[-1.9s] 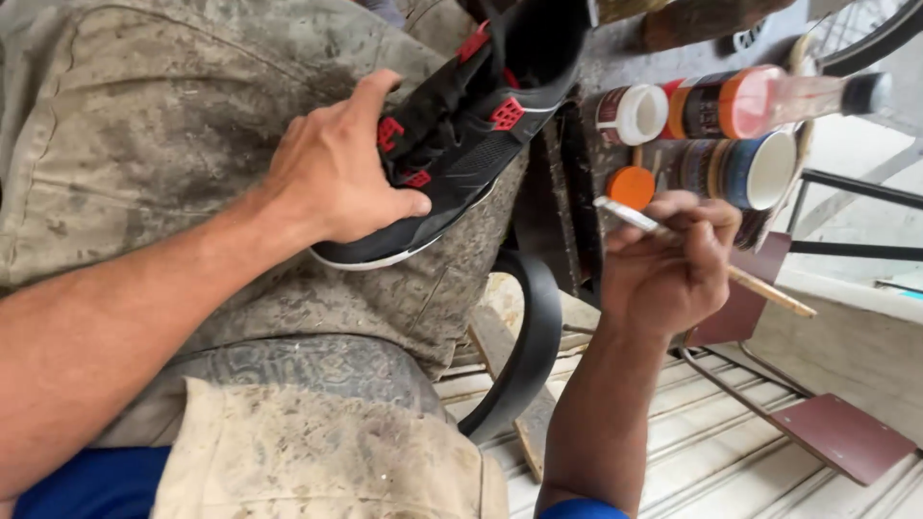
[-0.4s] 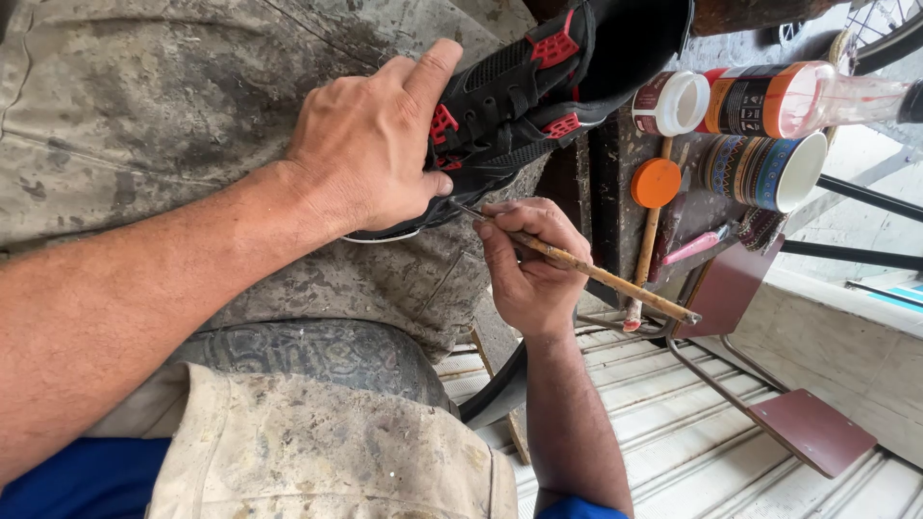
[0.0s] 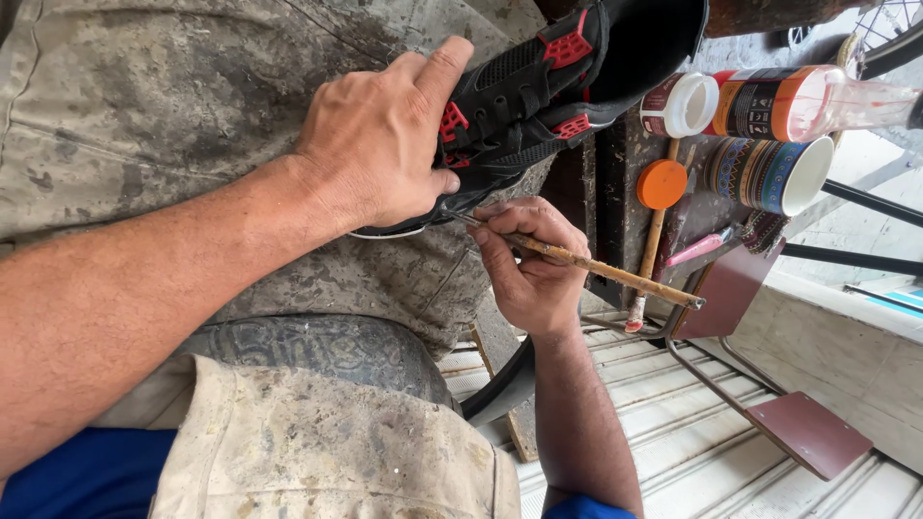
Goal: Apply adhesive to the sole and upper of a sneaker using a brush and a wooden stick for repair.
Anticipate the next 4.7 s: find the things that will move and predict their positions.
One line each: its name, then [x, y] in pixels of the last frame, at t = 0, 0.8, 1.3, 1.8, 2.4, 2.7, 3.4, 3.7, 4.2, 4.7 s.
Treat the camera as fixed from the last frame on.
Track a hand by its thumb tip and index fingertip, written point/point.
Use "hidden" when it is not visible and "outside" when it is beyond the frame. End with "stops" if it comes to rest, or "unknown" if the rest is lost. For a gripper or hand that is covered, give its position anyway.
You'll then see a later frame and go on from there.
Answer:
long wooden-handled brush: [580, 261] [587, 277] [575, 276] [589, 249] [571, 248] [569, 252] [564, 243] [571, 245] [584, 256] [570, 262]
left hand: [458, 189]/[462, 43] [456, 188]/[460, 43] [455, 188]/[461, 45] [452, 192]/[471, 61] stops
right hand: [474, 225]/[490, 235] [512, 220]/[517, 237] [479, 231]/[482, 244] [493, 219]/[495, 227] [466, 231]/[477, 238] [465, 231]/[476, 240] [456, 231]/[471, 230] [468, 228]/[483, 226] [501, 210]/[510, 223] [482, 214]/[494, 224]

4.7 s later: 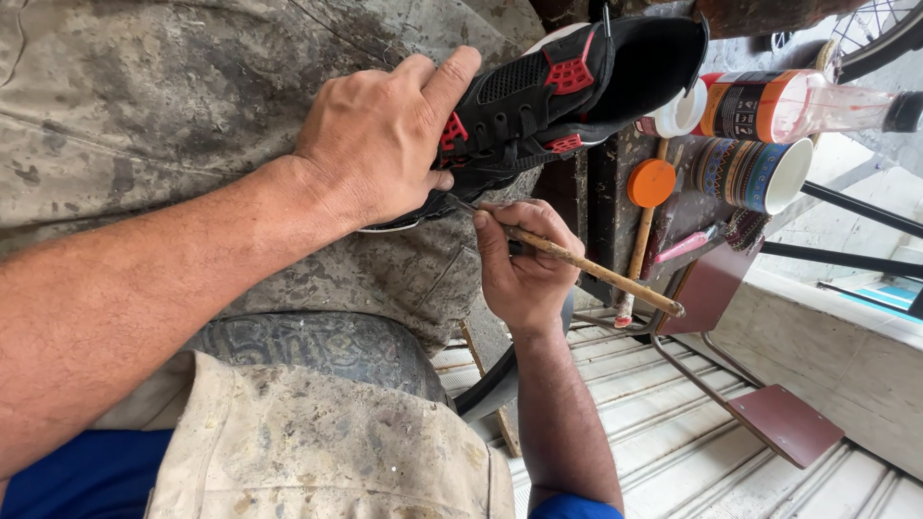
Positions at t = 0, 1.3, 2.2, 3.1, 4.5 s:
black sneaker with red accents: [525, 118] [500, 115] [463, 103] [465, 117] [446, 113]
long wooden-handled brush: [568, 257] [550, 241] [561, 235] [815, 214] [566, 246]
left hand: [449, 183]/[468, 57] [466, 173]/[459, 47] [476, 111]/outside [479, 120]/[484, 48] [437, 111]/[476, 43]
right hand: [481, 210]/[493, 220] [459, 214]/[473, 228] [493, 192]/[503, 210] [758, 168]/[765, 162] [477, 202]/[499, 206]

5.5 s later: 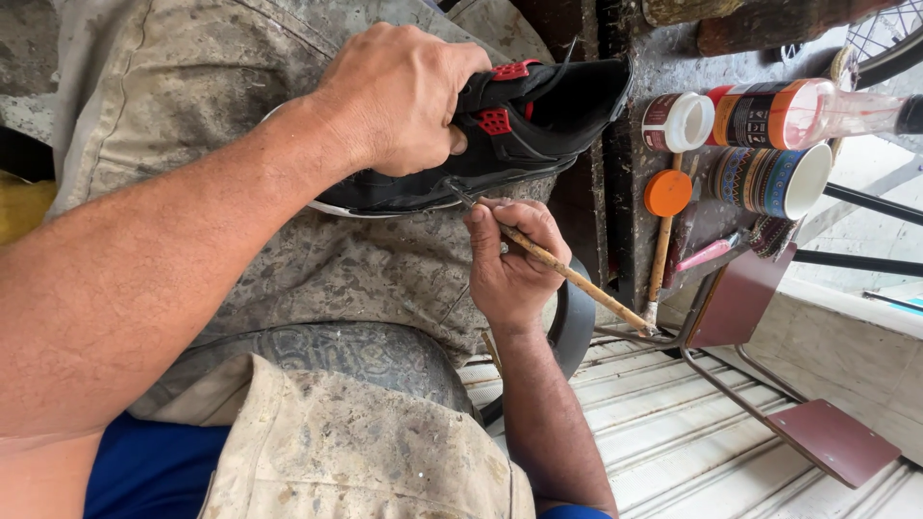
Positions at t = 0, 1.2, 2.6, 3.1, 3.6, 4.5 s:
long wooden-handled brush: [554, 261] [530, 276] [547, 275] [565, 252] [563, 247] [596, 234]
right hand: [479, 208]/[494, 220] [453, 222]/[461, 242] [474, 212]/[488, 225] [479, 203]/[487, 218] [470, 206]/[480, 220] [509, 197]/[515, 212]

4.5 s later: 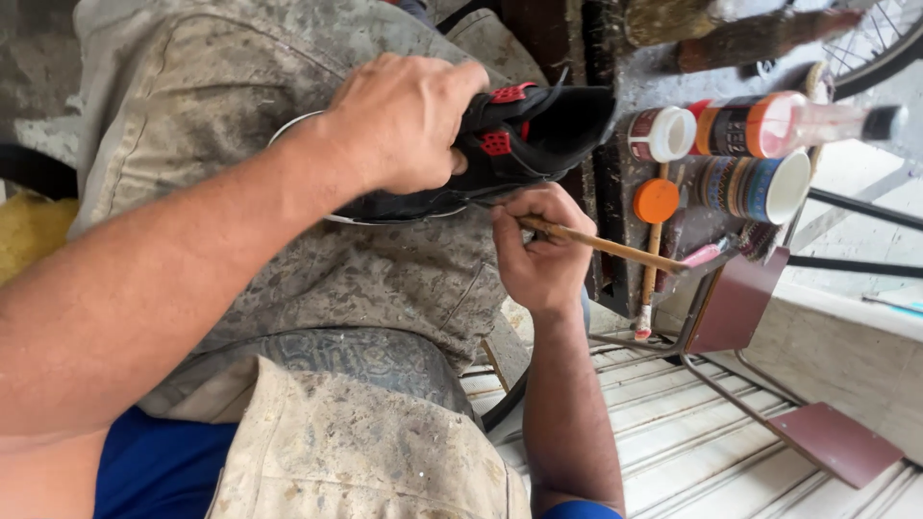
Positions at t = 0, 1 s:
black sneaker with red accents: [459, 156] [316, 122]
long wooden-handled brush: [583, 238] [564, 259]
left hand: [460, 167]/[466, 100] [225, 136]/[226, 74]

